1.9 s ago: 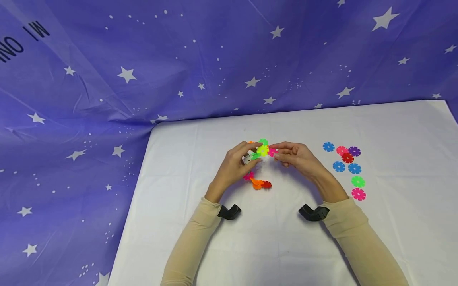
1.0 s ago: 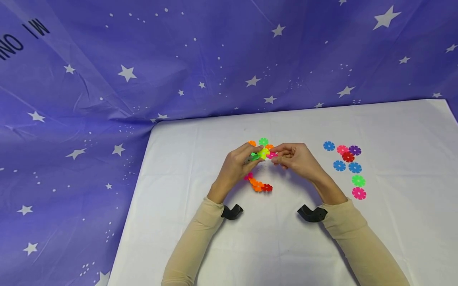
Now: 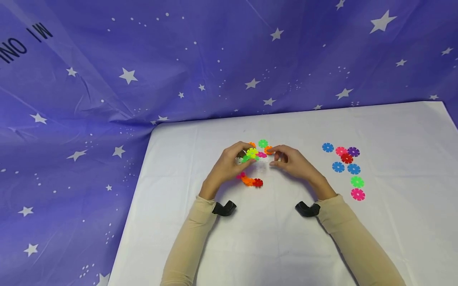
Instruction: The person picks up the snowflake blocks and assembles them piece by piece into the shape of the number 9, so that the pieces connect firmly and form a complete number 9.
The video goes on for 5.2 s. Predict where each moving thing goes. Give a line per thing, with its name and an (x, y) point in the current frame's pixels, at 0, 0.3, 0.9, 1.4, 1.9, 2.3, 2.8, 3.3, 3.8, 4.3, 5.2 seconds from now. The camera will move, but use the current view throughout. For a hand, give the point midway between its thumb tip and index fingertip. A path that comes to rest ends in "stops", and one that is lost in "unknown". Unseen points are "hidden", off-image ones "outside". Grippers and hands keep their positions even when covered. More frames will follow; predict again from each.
pink snowflake block: (262, 155) (258, 155) (259, 156) (259, 156) (260, 154) (260, 157) (262, 155) (253, 154) (245, 159) (243, 160) (248, 157)
white snowflake block: hidden hidden (278, 155) (272, 154) (270, 154) (269, 156) (270, 153) (261, 153) (254, 159) (251, 162) (256, 155)
left hand: (253, 156) (253, 155) (257, 158) (258, 158) (259, 158) (261, 159) (260, 158) (251, 156) (244, 158) (249, 160) (254, 154)
right hand: (268, 160) (265, 163) (273, 157) (270, 155) (268, 155) (267, 157) (268, 154) (268, 157) (261, 170) (262, 169) (266, 155)

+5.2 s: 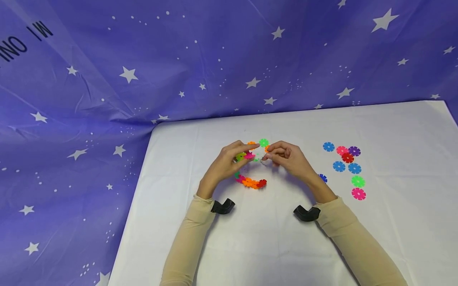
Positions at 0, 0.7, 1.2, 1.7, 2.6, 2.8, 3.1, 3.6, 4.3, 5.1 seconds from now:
white snowflake block: (266, 160) (265, 151) (268, 152) (267, 153) (266, 153) (265, 154) (264, 153) (265, 154) (266, 154) (270, 150)

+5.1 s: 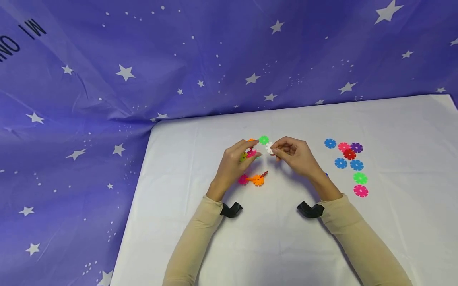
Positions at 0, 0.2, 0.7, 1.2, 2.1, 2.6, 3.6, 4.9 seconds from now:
pink snowflake block: (251, 153) (250, 152) (254, 155) (254, 156) (255, 158) (263, 147) (271, 153) (270, 156)
white snowflake block: (258, 148) (256, 147) (262, 149) (263, 151) (265, 152) (273, 145) (278, 151) hidden
white snowflake block: (270, 148) (272, 147) (270, 150) (268, 152) (270, 152) (282, 144) hidden hidden
left hand: (259, 150) (258, 147) (263, 151) (262, 152) (264, 154) (231, 142) (242, 166) (247, 164)
right hand: (271, 150) (272, 146) (269, 147) (267, 149) (267, 149) (276, 144) (282, 151) (259, 157)

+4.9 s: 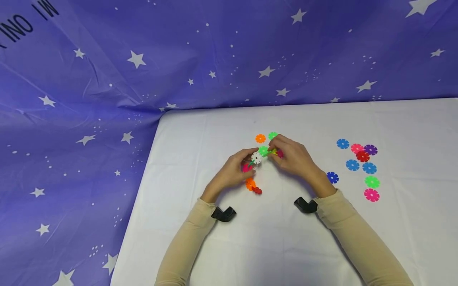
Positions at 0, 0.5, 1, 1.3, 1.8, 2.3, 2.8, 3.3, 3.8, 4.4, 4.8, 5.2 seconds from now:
pink snowflake block: (280, 153) hidden hidden hidden hidden hidden hidden hidden hidden hidden (269, 166) (263, 169)
white snowflake block: hidden (284, 170) (283, 173) (281, 175) (279, 176) (279, 177) (277, 175) (277, 176) (278, 176) (279, 178) (275, 171) (270, 172)
white snowflake block: hidden (286, 175) (284, 178) (282, 181) (280, 183) (280, 182) (278, 182) (278, 183) (279, 183) (281, 183) (277, 179) (275, 180)
left hand: (256, 161) (252, 155) (254, 159) (253, 158) (250, 158) (251, 159) (250, 160) (251, 159) (250, 159) (253, 162) (249, 166) (246, 177)
right hand: (268, 154) (268, 155) (265, 159) (265, 160) (264, 162) (263, 161) (262, 160) (262, 161) (261, 162) (259, 163) (267, 154) (275, 154)

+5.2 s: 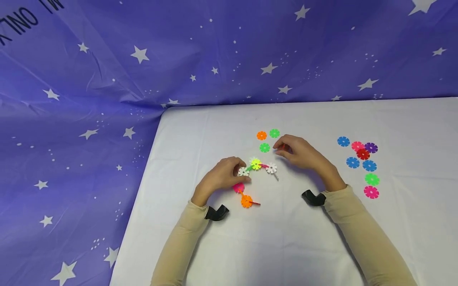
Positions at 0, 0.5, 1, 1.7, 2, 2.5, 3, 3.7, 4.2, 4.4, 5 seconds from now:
multicolored snowflake block chain: (243, 174) (243, 180) (238, 180) (239, 183) (237, 187) (236, 188) (236, 189) (244, 194) stops
pink snowflake block: (264, 166) (261, 167) (256, 171) (257, 171) (250, 168) (246, 165) (244, 165) hidden hidden hidden hidden
white snowflake block: (271, 168) (269, 170) (264, 173) (264, 173) (258, 169) (252, 165) (249, 163) hidden hidden hidden (251, 168)
white snowflake block: (276, 176) (274, 177) (270, 180) (270, 180) (265, 172) (260, 168) (256, 163) stops
light green snowflake block: (265, 147) (264, 148) (274, 149) (292, 155) (291, 156) (277, 159) (268, 163) (267, 164) (267, 162) (266, 162) (264, 166)
left hand: (247, 173) (252, 170) (250, 159) (263, 172) (259, 172) (259, 167) (257, 166) (259, 167) (259, 165) (257, 166) (262, 167)
right hand: (276, 151) (264, 151) (273, 150) (290, 157) (290, 158) (276, 160) (266, 164) (265, 163) (264, 163) (265, 160) (288, 147)

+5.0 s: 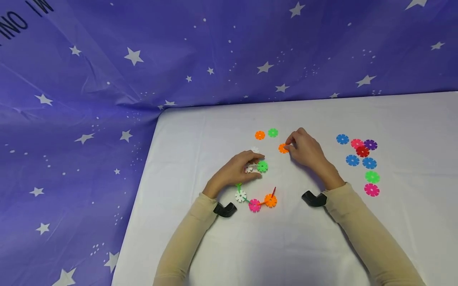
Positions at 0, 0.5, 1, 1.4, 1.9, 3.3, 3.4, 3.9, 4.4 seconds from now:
multicolored snowflake block chain: (241, 195) (241, 196) (243, 196) (243, 196) (245, 197) (249, 200) stops
orange snowflake block: (283, 148) (284, 154) (273, 162) (269, 163) stops
right hand: (287, 146) (283, 154) (273, 164) (272, 165) stops

